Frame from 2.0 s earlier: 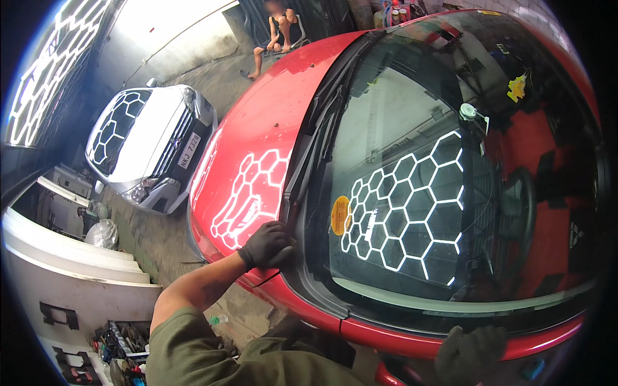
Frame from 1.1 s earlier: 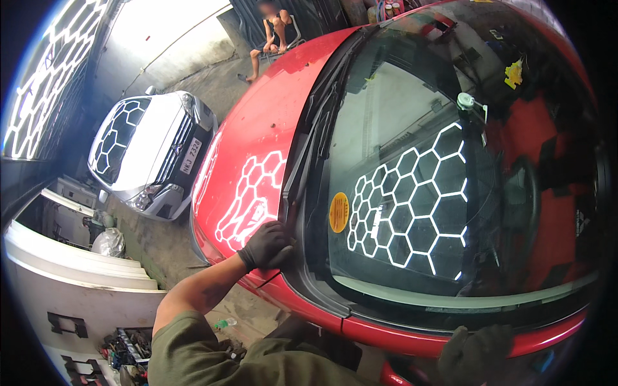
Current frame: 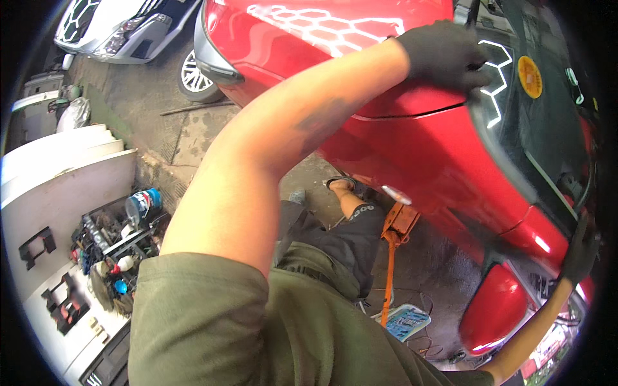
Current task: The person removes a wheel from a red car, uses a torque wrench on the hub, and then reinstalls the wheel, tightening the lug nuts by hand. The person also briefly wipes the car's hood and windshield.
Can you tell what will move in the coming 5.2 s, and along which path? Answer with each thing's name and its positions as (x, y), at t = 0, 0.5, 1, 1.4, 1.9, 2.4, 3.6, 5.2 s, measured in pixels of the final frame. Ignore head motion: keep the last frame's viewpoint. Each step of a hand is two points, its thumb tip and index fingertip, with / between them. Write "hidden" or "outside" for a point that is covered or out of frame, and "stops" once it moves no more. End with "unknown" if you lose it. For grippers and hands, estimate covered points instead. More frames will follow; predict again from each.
steel breaker bar with socket: hidden (302, 170) (328, 157) (334, 158) (331, 158) (337, 157) (344, 157) (350, 153)
left hand: (487, 84)/(476, 68) (299, 203)/(300, 195) (316, 143)/(313, 137) (318, 137)/(319, 138) (317, 132)/(323, 134) (324, 134)/(324, 134) (356, 165)/(359, 170) (362, 168)/(362, 171)

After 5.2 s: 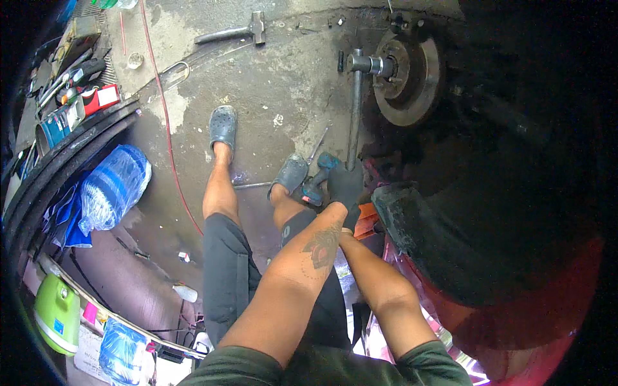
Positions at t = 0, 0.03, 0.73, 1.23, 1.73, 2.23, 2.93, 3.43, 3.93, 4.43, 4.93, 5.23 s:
steel breaker bar with socket: (355, 124) (355, 123) (350, 120) (349, 117) (352, 126) (357, 122) (265, 139) (184, 50) (153, 1) stops
thin metal rod: (390, 6) (390, 6) (390, 6) (390, 6) (390, 6) (390, 6) (390, 6) (390, 6) (390, 6) (390, 6) (401, 18) (394, 23)
left hand: (358, 163)/(351, 164) (357, 165)/(351, 163) (356, 160)/(348, 167) (360, 157)/(349, 167) (180, 129)/(189, 131) (167, 243)/(169, 249) (144, 218)/(150, 223) (150, 229)/(156, 237) (150, 222)/(158, 231) (153, 211)/(165, 217) (207, 249)/(214, 255) (214, 249)/(221, 256)
right hand: (327, 207)/(330, 206) (327, 207)/(330, 206) (331, 201)/(335, 201) (327, 198)/(331, 197) (332, 188)/(336, 196) (341, 182)/(344, 187) (257, 159)/(269, 161) (164, 80)/(178, 79) (229, 167)/(240, 161) (361, 69)/(378, 49) (395, 21)/(404, 21) (388, 25)/(398, 31)

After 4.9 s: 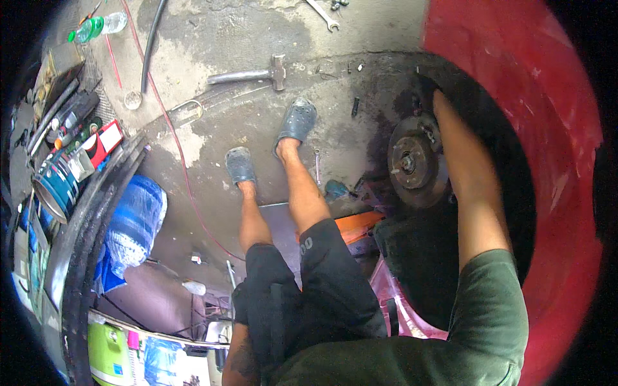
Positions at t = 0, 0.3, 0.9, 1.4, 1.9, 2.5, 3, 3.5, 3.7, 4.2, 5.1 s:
thin metal rod: (418, 70) (409, 70) (341, 35) (251, 11) stops
left hand: (247, 279)/(252, 282) (256, 281)/(261, 283) (230, 272)/(234, 275) (156, 235)/(162, 238) (116, 156)/(124, 160) unknown
right hand: (413, 76)/(420, 72) (403, 74)/(410, 76) (286, 30)/(299, 23) (307, 184)/(309, 191) (297, 300)/(290, 300) outside (468, 382)/outside (468, 381)/outside (467, 380)/outside (460, 380)/(465, 385) (458, 379)/(464, 384)

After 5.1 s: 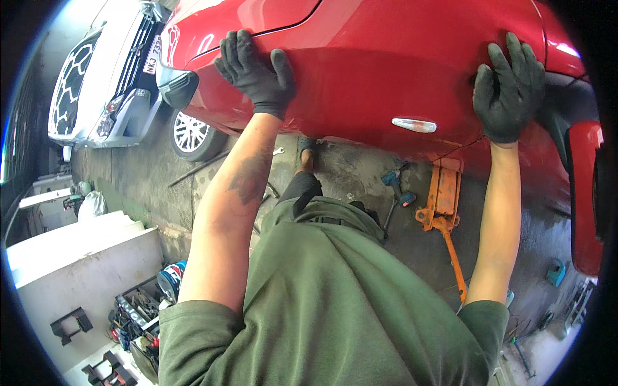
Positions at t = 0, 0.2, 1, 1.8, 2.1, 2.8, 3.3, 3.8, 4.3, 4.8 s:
left hand: (283, 52)/(243, 32) (290, 50)/(249, 29) (279, 208)/(281, 207) (265, 233)/(268, 225) (253, 232)/(252, 226) (251, 274)/(255, 260) (240, 263)/(249, 261) (210, 203)/(214, 202) (425, 69)/(413, 14) (428, 210)/(447, 203)
right hand: (487, 63)/(490, 42) (494, 65)/(498, 46) (308, 190)/(310, 177) (273, 224)/(274, 223) (238, 210)/(238, 207) (256, 160)/(260, 158) (251, 175)/(259, 173) (372, 250)/(371, 254) (389, 312)/(385, 308) (350, 304)/(346, 300)

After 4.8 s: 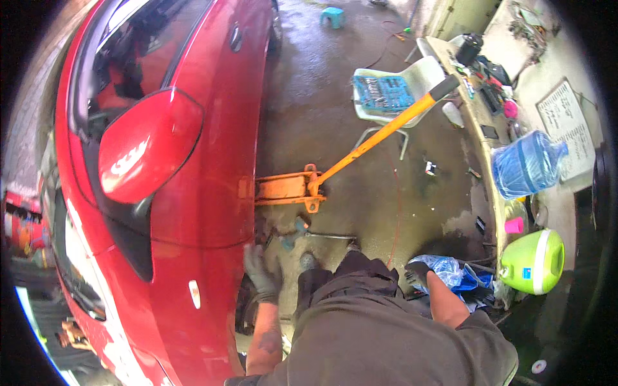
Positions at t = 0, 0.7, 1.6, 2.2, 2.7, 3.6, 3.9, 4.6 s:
left hand: (273, 258)/(260, 246) (334, 204)/(325, 204) (402, 328)/(405, 330) (387, 360)/(390, 360) (387, 378)/(386, 378) outside outside outside
right hand: (406, 266)/(405, 269) (403, 139)/(398, 145) (316, 244)/(315, 238) (273, 357)/(263, 355) outside (285, 385)/(286, 384) outside outside

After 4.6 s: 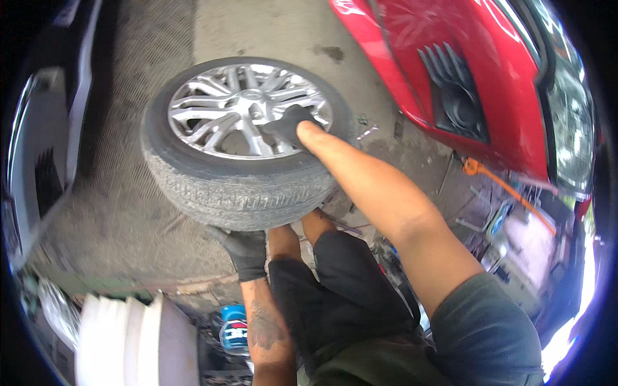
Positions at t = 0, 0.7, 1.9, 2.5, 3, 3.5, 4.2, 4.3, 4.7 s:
car wheel with silver alloy rim: (247, 135) (208, 133) (224, 189) (325, 236) (364, 214) (394, 210) (461, 200) (469, 200) (481, 193)
left hand: (205, 227)/(224, 198) (153, 192)/(145, 166) (196, 240)/(186, 216) (295, 271)/(291, 234) (340, 233)/(353, 204) (408, 225)/(418, 199) (456, 196)/(469, 175) (471, 199)/(482, 178) (481, 191)/(489, 172)
right hand: (262, 131)/(284, 126) (235, 154)/(242, 149) (230, 224)/(221, 221) (315, 269)/(306, 248) (384, 222)/(373, 209) (366, 265)/(350, 246) (461, 200)/(451, 209) (468, 196)/(456, 203) (472, 196)/(474, 197)

